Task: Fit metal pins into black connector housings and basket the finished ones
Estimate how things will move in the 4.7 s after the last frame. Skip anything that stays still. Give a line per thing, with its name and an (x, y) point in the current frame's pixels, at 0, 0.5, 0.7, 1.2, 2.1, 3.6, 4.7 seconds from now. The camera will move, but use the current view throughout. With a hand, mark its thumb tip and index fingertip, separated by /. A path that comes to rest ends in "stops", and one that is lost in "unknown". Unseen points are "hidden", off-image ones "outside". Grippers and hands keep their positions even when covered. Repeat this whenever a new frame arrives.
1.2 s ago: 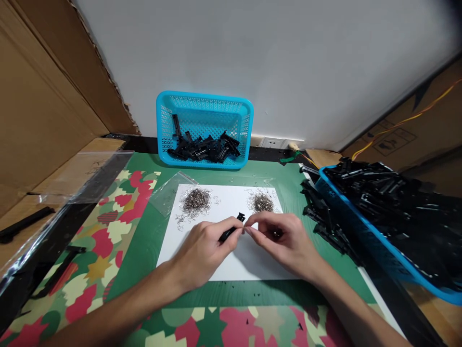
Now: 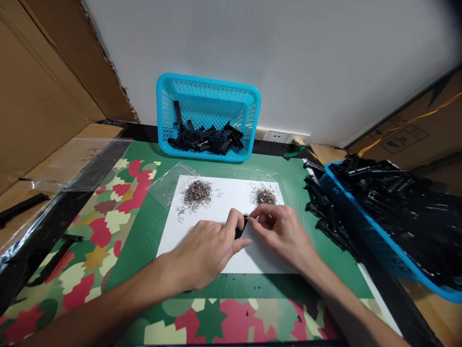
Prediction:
black connector housing: (240, 229) (240, 229) (240, 226) (243, 224) (244, 222) (227, 202) (224, 197)
left hand: (246, 237)/(239, 232) (244, 238)/(239, 234) (243, 235)/(238, 233) (244, 237)/(238, 237) (243, 238)/(238, 239) (239, 208)/(237, 216) (235, 202)/(234, 212)
right hand: (253, 219)/(251, 227) (249, 221)/(248, 230) (258, 217)/(254, 215) (260, 194)/(244, 198) (262, 198)/(247, 206) (241, 212)/(239, 212) (242, 212)/(233, 208)

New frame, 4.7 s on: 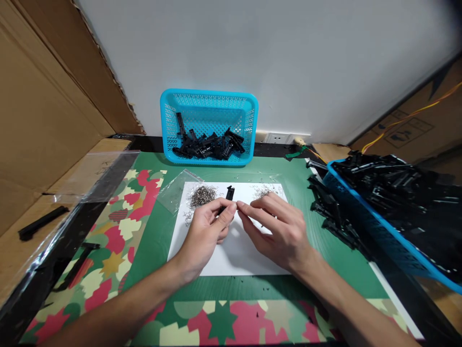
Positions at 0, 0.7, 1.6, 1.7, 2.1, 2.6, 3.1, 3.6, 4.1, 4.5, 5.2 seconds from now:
black connector housing: (227, 200) (227, 198) (227, 194) (227, 194) (228, 194) (231, 199) (234, 205) (234, 205) (238, 205) (239, 207) (237, 209)
thin metal pick tool: hidden hidden hidden hidden hidden (271, 238) (267, 247) (265, 248) hidden hidden hidden
left hand: (238, 204)/(238, 214) (239, 207)/(237, 211) (239, 212)/(237, 220) stops
right hand: (246, 214)/(237, 210) (244, 208)/(240, 210) (242, 211)/(240, 214) (242, 211)/(241, 215) (241, 214)/(242, 215) (250, 217)/(242, 218) (245, 223)/(238, 226) (245, 224)/(234, 224) (251, 216)/(237, 217) (255, 210)/(242, 212) (256, 202)/(244, 196)

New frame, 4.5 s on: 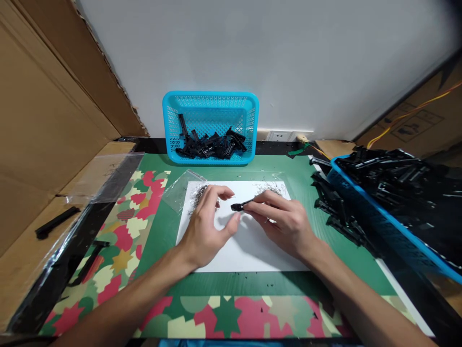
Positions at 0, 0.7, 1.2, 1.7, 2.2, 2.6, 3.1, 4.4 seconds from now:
black connector housing: (242, 205) (240, 207) (236, 210) (234, 215) (231, 215) (245, 204) (270, 235) (222, 143)
left hand: (237, 211)/(235, 197) (230, 216)/(233, 215) (232, 217)/(234, 220) (232, 219)/(235, 223) (233, 221)/(234, 222) (233, 213)/(240, 204) (259, 238)/(268, 226) (249, 232)/(259, 233)
right hand: (257, 208)/(244, 210) (258, 200)/(246, 194) (245, 200)/(244, 209) (243, 203)/(245, 215) (243, 207)/(244, 221) (279, 187)/(269, 190) (290, 236)/(283, 242) (223, 148)/(219, 147)

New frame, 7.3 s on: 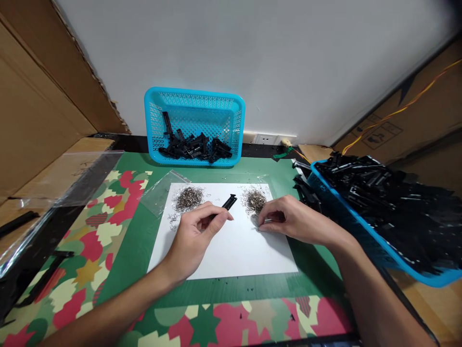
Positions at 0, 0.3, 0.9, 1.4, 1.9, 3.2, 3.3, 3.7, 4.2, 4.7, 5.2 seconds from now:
black connector housing: (227, 205) (227, 205) (231, 208) (229, 208) (229, 205) (234, 226) stops
left hand: (227, 213)/(231, 221) (228, 213)/(232, 221) (230, 219)/(239, 220) (227, 217)/(232, 227) (228, 219)/(237, 221) (232, 231)/(231, 239) (232, 230)/(229, 239) (229, 226)/(226, 240) (231, 228)/(227, 239) (230, 232)/(226, 242) (223, 230)/(224, 240)
right hand: (260, 228)/(260, 228) (261, 227)/(261, 230) (232, 215)/(235, 218) (236, 215)/(235, 215) (241, 218)/(240, 221) (245, 223)/(251, 229) (244, 222)/(249, 228) (242, 222)/(249, 229) (253, 201)/(246, 208) (244, 200)/(240, 211) (242, 204)/(239, 214)

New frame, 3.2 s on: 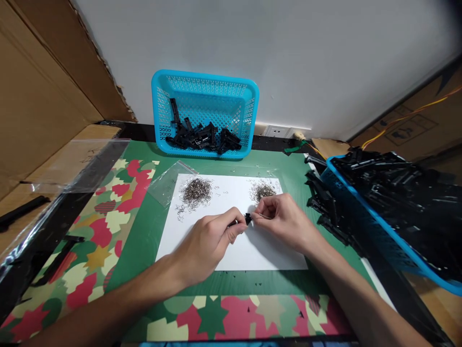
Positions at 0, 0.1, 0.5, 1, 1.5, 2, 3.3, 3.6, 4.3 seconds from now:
black connector housing: (244, 220) (245, 219) (243, 220) (244, 219) (245, 219) (244, 221) (244, 219) (244, 219) (252, 240)
left hand: (243, 225)/(240, 233) (243, 224)/(239, 233) (240, 220)/(236, 234) (242, 222)/(236, 233) (241, 225)/(236, 235) (233, 223)/(234, 234) (235, 223)/(233, 234) (236, 222)/(233, 235) (248, 256)/(256, 263)
right hand: (255, 218)/(261, 224) (254, 216)/(259, 223) (252, 216)/(259, 224) (266, 196)/(258, 202) (256, 194)/(251, 205) (254, 197)/(249, 207) (249, 205)/(259, 211) (248, 206)/(262, 212) (231, 189)/(227, 189)

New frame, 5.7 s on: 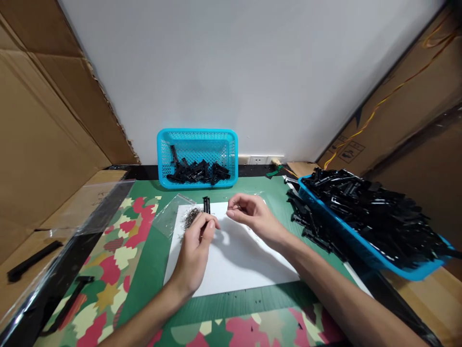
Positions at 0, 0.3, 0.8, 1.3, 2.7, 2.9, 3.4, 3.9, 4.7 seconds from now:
black connector housing: (206, 209) (212, 213) (212, 211) (217, 214) (216, 219) (217, 223) (218, 225) (220, 227) (231, 228)
thin metal pick tool: hidden hidden hidden hidden (241, 238) (238, 257) (232, 266) (236, 263) (237, 233)
left hand: (214, 220)/(218, 230) (224, 225)/(225, 228) (223, 225)/(223, 227) (225, 228)/(227, 236) (210, 232)/(213, 222) (211, 240)/(210, 225) (214, 249)/(216, 233) (216, 251)/(217, 237) (225, 231)/(225, 227)
right hand: (227, 212)/(230, 213) (225, 223)/(227, 225) (225, 226)/(227, 228) (225, 231)/(225, 233) (233, 228)/(230, 231) (233, 237)/(226, 241) (229, 245)/(222, 251) (230, 246)/(221, 251) (236, 226)/(231, 231)

